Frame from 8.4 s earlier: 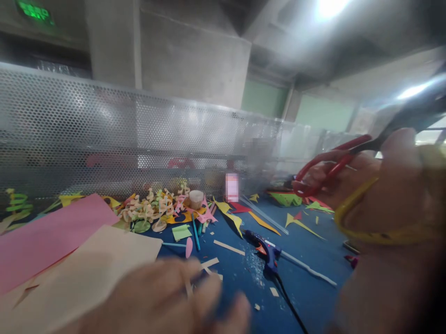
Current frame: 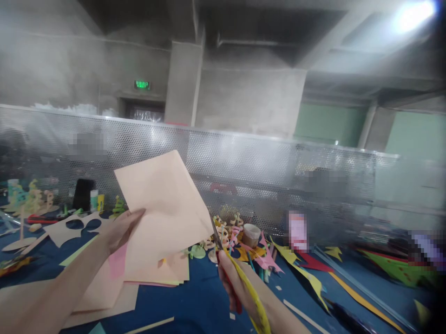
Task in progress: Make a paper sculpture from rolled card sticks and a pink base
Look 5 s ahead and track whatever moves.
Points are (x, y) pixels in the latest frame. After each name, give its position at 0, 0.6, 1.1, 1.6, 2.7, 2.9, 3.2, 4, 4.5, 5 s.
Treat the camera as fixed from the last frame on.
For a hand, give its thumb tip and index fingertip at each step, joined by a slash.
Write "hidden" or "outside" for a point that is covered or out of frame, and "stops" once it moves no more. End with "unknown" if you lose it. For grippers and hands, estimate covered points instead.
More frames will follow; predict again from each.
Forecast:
peach card sheet: (164, 212) (164, 211) (164, 212) (163, 211) (171, 218) (174, 221) (174, 221) (176, 221) (176, 220) (177, 224)
scissors with red and yellow handles: (229, 264) (229, 264) (230, 260) (230, 259) (238, 259) (237, 262) (236, 259) (237, 256) (238, 255) (237, 260)
left hand: (149, 210)/(155, 207) (150, 212)/(155, 210) (150, 211)/(155, 209) (149, 211)/(153, 207) (152, 215)/(159, 212) (154, 214)/(160, 213) stops
right hand: (215, 251)/(221, 278) (215, 252)/(222, 279) (218, 248)/(225, 279) (218, 250)/(235, 279) (231, 250)/(231, 289) (228, 253)/(227, 290) (229, 252)/(226, 285) unknown

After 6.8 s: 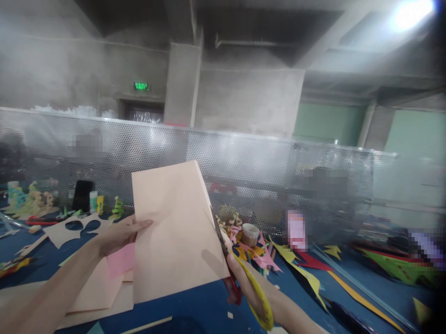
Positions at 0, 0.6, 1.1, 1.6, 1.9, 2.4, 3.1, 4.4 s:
peach card sheet: (178, 232) (178, 230) (179, 231) (179, 230) (178, 229) (178, 235) (181, 244) (181, 245)
left hand: (154, 221)/(163, 216) (154, 221)/(164, 215) (154, 221)/(164, 216) (154, 220)/(164, 215) (154, 220)/(163, 215) (152, 223)/(162, 217) (152, 234)/(165, 224) (150, 236)/(163, 223)
right hand: (224, 253)/(234, 291) (224, 248)/(233, 288) (225, 247)/(233, 282) (224, 244)/(226, 274) (219, 246)/(222, 278) (227, 248)/(220, 283) unknown

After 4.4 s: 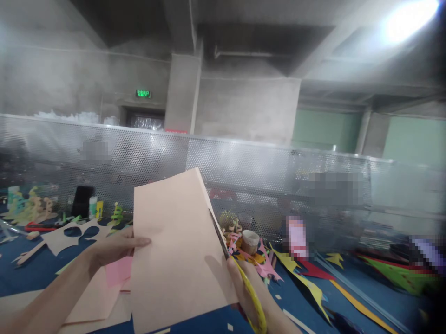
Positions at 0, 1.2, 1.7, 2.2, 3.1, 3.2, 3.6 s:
peach card sheet: (180, 252) (179, 262) (181, 263) (181, 263) (180, 266) stops
left hand: (150, 242)/(163, 229) (153, 247)/(163, 248) (154, 247)/(161, 252) (156, 246)/(163, 250) (154, 255)/(165, 252) (153, 256)/(164, 253) (155, 257)/(163, 257)
right hand: (225, 252)/(221, 277) (225, 256)/(214, 261) (226, 253)/(219, 281) (223, 253)/(222, 283) (229, 251)/(212, 259) stops

